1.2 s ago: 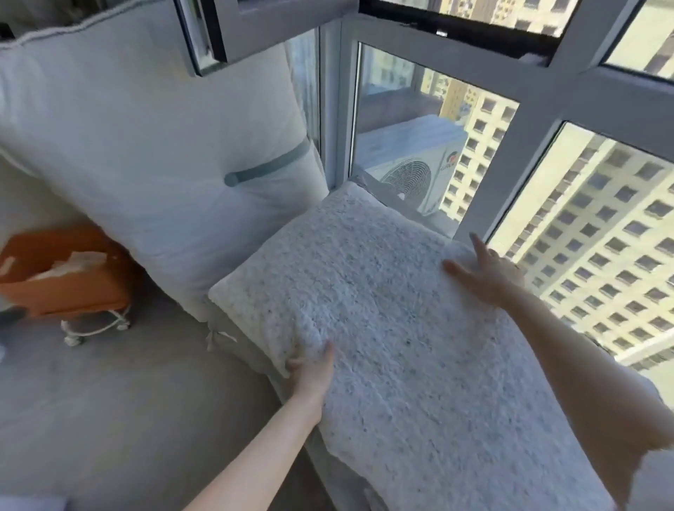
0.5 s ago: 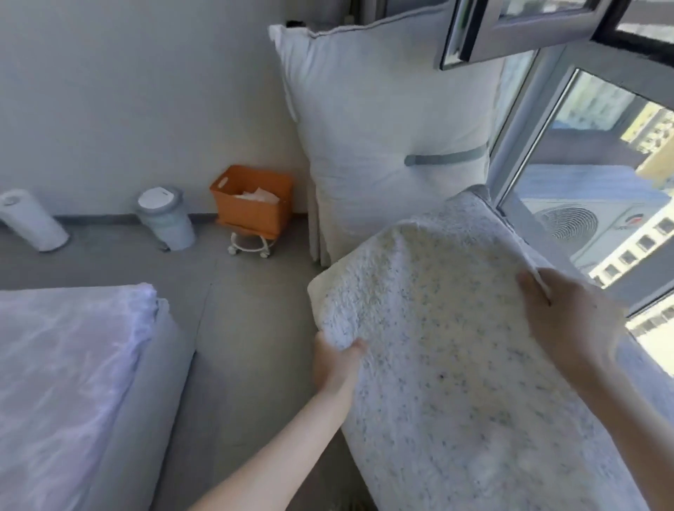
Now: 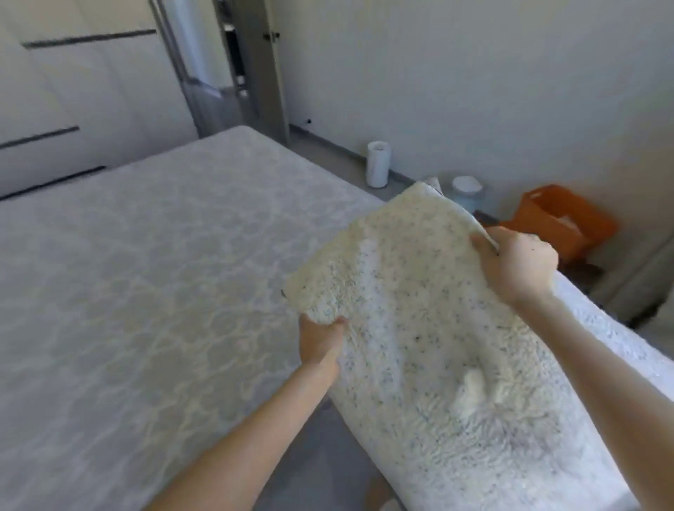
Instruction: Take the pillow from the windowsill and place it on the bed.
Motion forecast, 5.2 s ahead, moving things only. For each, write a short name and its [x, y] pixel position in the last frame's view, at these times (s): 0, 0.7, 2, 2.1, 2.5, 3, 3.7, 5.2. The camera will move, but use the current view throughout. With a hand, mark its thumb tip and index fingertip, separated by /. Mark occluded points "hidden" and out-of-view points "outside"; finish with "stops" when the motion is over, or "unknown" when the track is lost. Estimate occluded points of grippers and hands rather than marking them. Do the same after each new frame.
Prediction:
white floral pillow with grey trim: [463, 369] [130, 365] outside outside [10, 418] outside outside outside
left hand: [343, 313]/[312, 312] outside outside outside outside outside outside outside
right hand: [477, 233]/[484, 248] [72, 247]/[93, 263] outside/[10, 356] outside/[20, 346] outside/[1, 342] outside outside outside

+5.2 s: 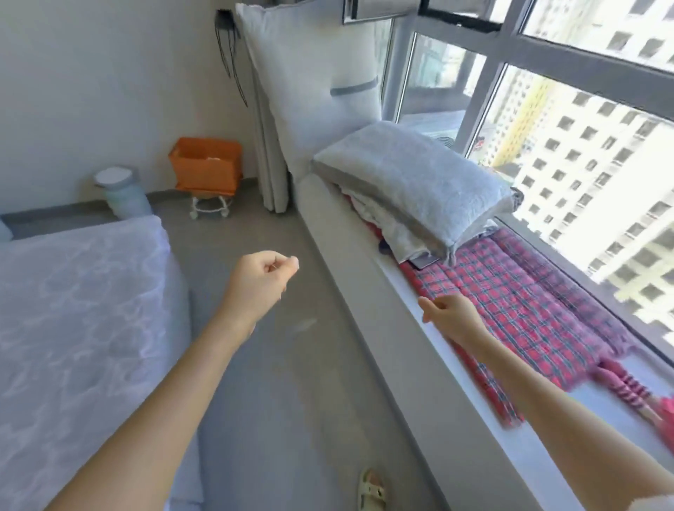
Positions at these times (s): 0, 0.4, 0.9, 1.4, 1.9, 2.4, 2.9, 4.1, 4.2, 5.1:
white floral pillow with grey trim: [416, 179] [416, 179] [416, 179] [411, 184] [413, 180] [379, 160] [208, 240] hidden hidden outside
left hand: [295, 258]/[298, 273] [364, 192]/[365, 198] [372, 159]/[374, 161] [372, 160]/[368, 184] [359, 164]/[349, 181] [311, 165]/[302, 184] [65, 310]/[43, 352] unknown
right hand: [421, 297]/[425, 324] [440, 222]/[447, 243] [428, 165]/[425, 181] [422, 142]/[437, 139] [419, 130]/[428, 133] [373, 96]/[379, 108] [176, 151]/[188, 167] unknown

